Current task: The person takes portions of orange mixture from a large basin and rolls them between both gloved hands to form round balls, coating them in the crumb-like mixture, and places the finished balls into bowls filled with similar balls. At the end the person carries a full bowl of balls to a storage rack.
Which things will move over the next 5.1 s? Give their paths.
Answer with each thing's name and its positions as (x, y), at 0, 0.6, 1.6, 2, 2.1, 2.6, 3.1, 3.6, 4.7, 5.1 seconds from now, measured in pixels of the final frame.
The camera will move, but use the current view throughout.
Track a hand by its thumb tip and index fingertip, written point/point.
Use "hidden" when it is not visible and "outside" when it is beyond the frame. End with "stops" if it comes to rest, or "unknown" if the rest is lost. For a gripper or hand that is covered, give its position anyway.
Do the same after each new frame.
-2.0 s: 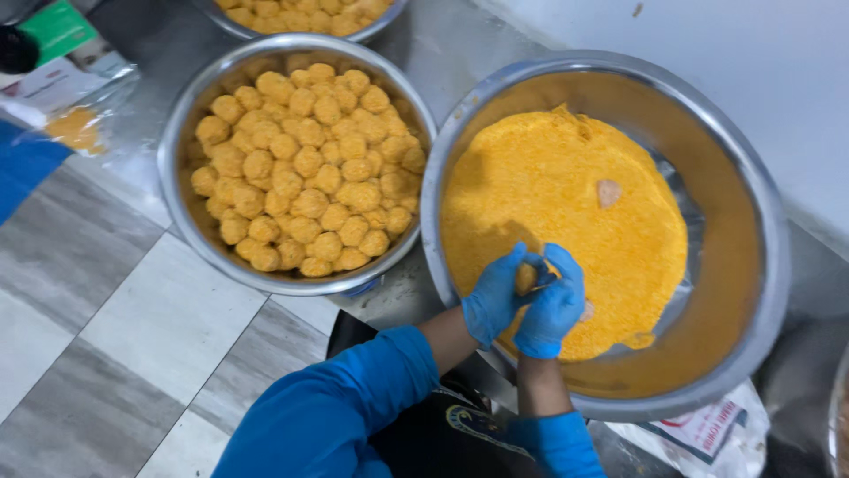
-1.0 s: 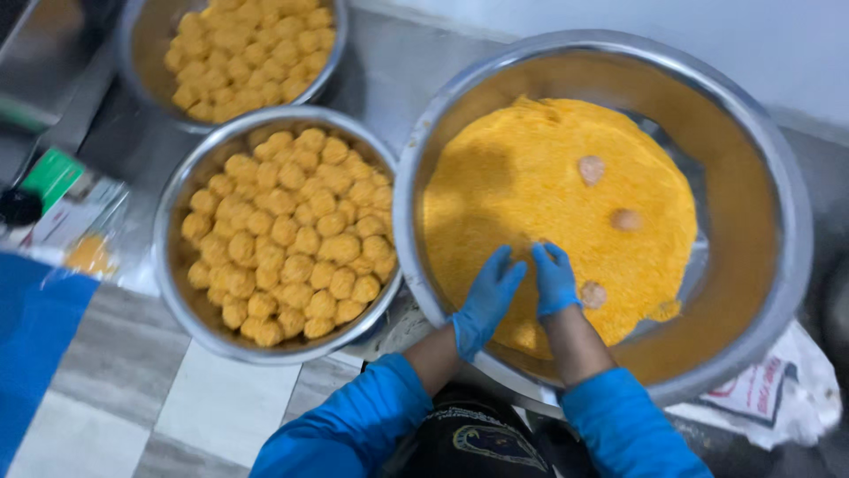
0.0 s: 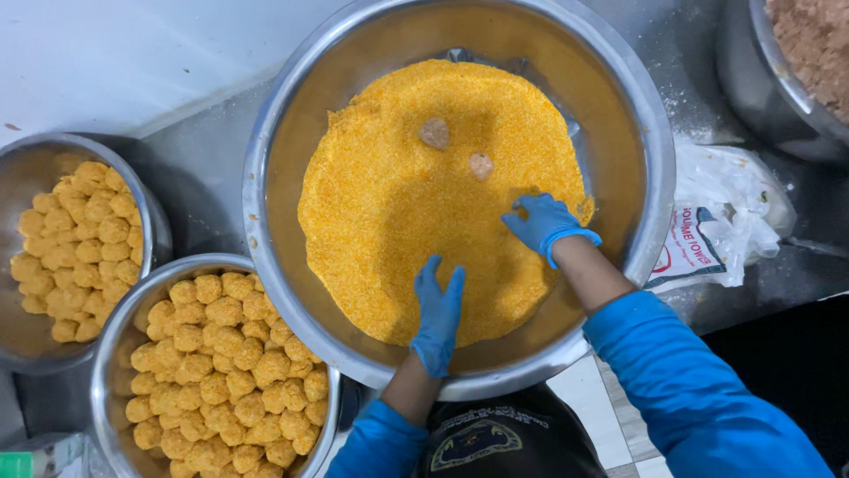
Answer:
meat ball with crumbs: (521, 212) (454, 277) (419, 279) (458, 259) (460, 266) (454, 290) (445, 287) (445, 284) (435, 300) (411, 314)
left hand: (464, 273)/(443, 258) (433, 269)/(461, 257) (394, 268)/(419, 251) (437, 252)/(456, 235) (437, 253)/(460, 241) (432, 287)/(447, 265) (417, 277)/(430, 249) (417, 274)/(425, 248) (418, 256)/(451, 251) (399, 276)/(424, 256)
right hand: (503, 222)/(515, 206) (456, 282)/(450, 267) (463, 244)/(457, 240) (475, 220)/(449, 232) (476, 219)/(453, 236) (481, 232)/(458, 249) (482, 230)/(451, 245) (479, 228)/(445, 232) (467, 262)/(455, 247) (445, 271)/(438, 283)

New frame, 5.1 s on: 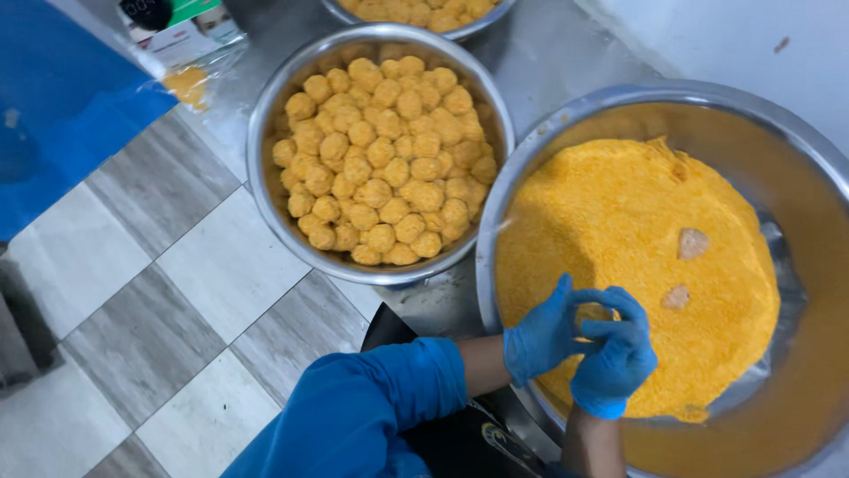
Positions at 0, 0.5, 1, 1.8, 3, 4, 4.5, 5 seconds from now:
meat ball with crumbs: (592, 323) (420, 241) hidden hidden hidden hidden hidden hidden
meat ball with crumbs: (677, 297) (677, 297) (677, 297) (677, 297) (602, 330) (595, 324) (609, 330) (602, 336)
left hand: (570, 282)/(600, 296) (411, 225)/(425, 226) (408, 212)/(423, 217) (618, 290)/(620, 270) (608, 303)/(615, 311) (578, 280)/(608, 307) (592, 282)/(612, 318) (587, 285)/(610, 320)
right hand: (637, 333)/(599, 325) (634, 318)/(601, 306) (619, 320)/(607, 316) (667, 331)/(647, 314) (627, 335)/(612, 308) (625, 338)/(599, 319) (648, 356)/(627, 325) (645, 362)/(619, 329)

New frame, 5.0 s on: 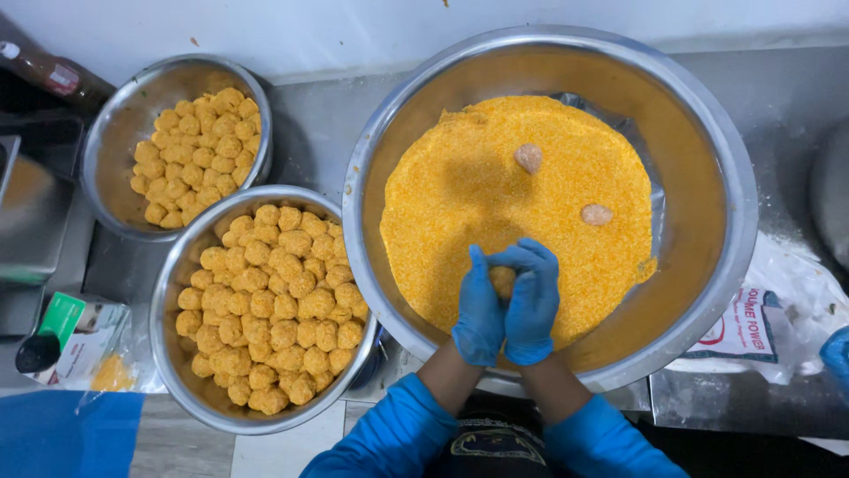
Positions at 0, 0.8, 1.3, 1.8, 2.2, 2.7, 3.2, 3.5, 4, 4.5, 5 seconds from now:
meat ball with crumbs: (503, 280) (522, 288) (535, 276) (494, 272) (336, 338) hidden hidden hidden hidden hidden hidden
meat ball with crumbs: (528, 158) (528, 158) (528, 158) (528, 158) (528, 158) (528, 158) (528, 158) (536, 152) (511, 213) (487, 273) (475, 285)
left hand: (472, 251)/(517, 256) (479, 259)/(502, 240) (501, 254)/(514, 239) (452, 257)/(477, 243) (317, 322)/(339, 318) (367, 293)/(374, 287) (439, 278)/(439, 270) (437, 277)/(438, 270) (444, 272)/(445, 267) (461, 261)/(481, 261) (453, 264)/(475, 265)
right hand: (532, 275)/(508, 265) (558, 252)/(522, 259) (551, 249)/(526, 259) (498, 248)/(480, 243) (463, 282)/(453, 266) (476, 265)/(478, 236) (484, 217)/(495, 206) (528, 146)/(531, 136) (513, 151)/(523, 142) (501, 245)/(494, 242) (497, 278)/(498, 258)

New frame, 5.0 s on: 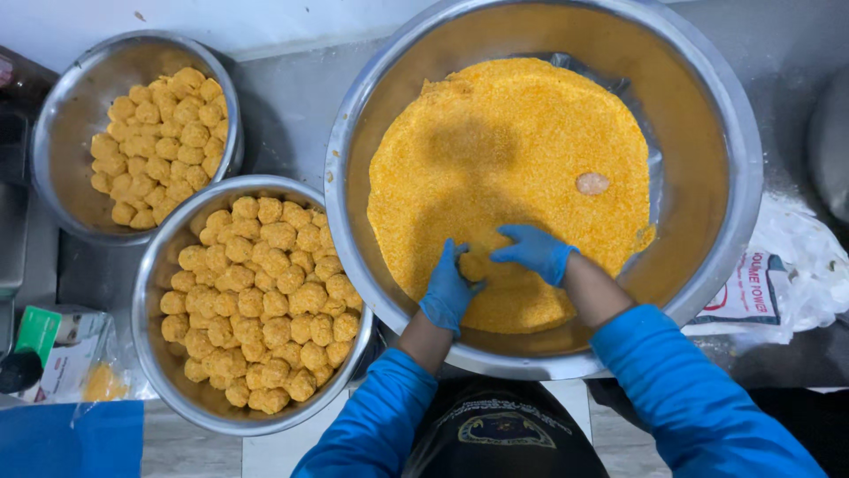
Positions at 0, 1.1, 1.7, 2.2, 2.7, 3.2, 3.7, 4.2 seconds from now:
meat ball with crumbs: (472, 266) hidden (460, 282) (510, 269) (522, 264) (520, 273) (520, 270) (513, 267)
left hand: (449, 244)/(471, 244) (448, 255)/(492, 248) (437, 259)/(460, 253) (479, 255)/(498, 240) (490, 242)/(516, 246) (487, 249)/(512, 245) (489, 244)/(511, 235) (483, 244)/(507, 232)
right hand: (494, 256)/(494, 234) (476, 270)/(475, 258) (503, 244)/(516, 233) (531, 248)/(506, 244) (558, 241)/(524, 237) (554, 243)/(517, 243) (553, 239)/(513, 240) (539, 236)/(511, 235)

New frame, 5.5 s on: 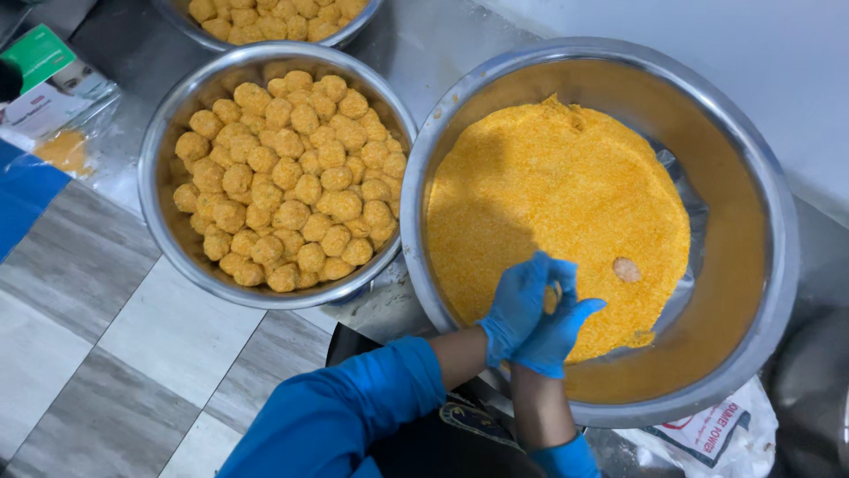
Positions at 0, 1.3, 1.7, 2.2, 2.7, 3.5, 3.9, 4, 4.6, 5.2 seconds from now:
meat ball with crumbs: (550, 297) (501, 284) hidden hidden hidden hidden hidden hidden hidden hidden
meat ball with crumbs: (626, 270) (626, 270) (626, 270) (626, 270) (626, 270) (580, 260) (556, 255) (540, 276) (530, 267) (530, 267)
left hand: (541, 263)/(557, 268) (485, 250)/(510, 261) (282, 224)/(300, 218) (502, 275)/(486, 237) (524, 264)/(519, 248) (501, 260)/(487, 238) (517, 252)/(536, 263) (520, 247)/(545, 261) (511, 233)/(534, 239) (505, 229)/(532, 246)
right hand: (598, 301)/(568, 271) (546, 286)/(533, 274) (547, 303)/(545, 295) (522, 281)/(546, 298) (601, 276)/(603, 285) (580, 257)/(614, 248) (542, 264)/(544, 250) (549, 260)/(549, 248) (551, 258)/(524, 255) (541, 262)/(532, 250)

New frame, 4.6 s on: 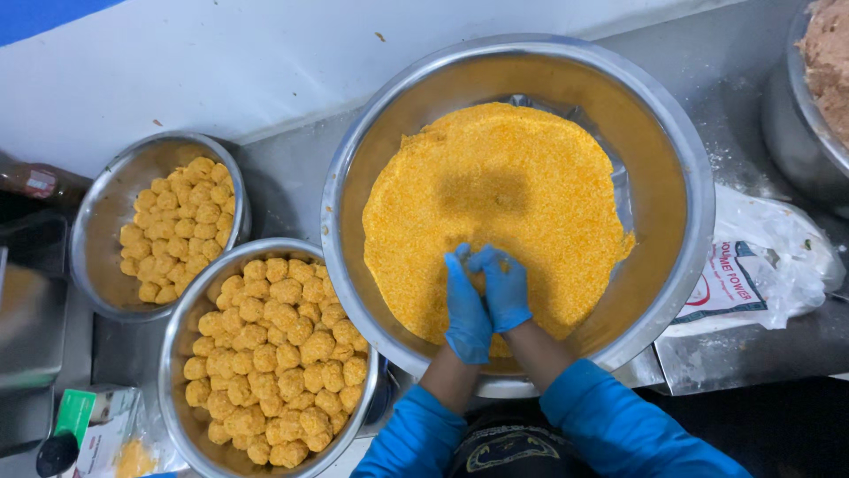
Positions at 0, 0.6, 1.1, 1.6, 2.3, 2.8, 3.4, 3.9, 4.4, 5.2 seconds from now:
meat ball with crumbs: (476, 272) (471, 275) (472, 270) (477, 283) (483, 287) (470, 292) (265, 414) hidden hidden hidden
left hand: (450, 255)/(473, 242) (444, 255)/(478, 248) (448, 261)/(477, 251) (448, 260)/(481, 258) (445, 274)/(467, 252) (443, 273)/(460, 255) (252, 407)/(262, 400) (340, 333)/(354, 317) (476, 243)/(458, 245) (506, 224)/(510, 221)
right hand: (492, 248)/(476, 261) (475, 264)/(470, 257) (485, 260)/(484, 247) (509, 257)/(485, 259) (511, 249)/(481, 266) (490, 254)/(472, 277) (497, 254)/(481, 273) (493, 264)/(494, 255) (497, 220)/(502, 174) (540, 205)/(510, 213)

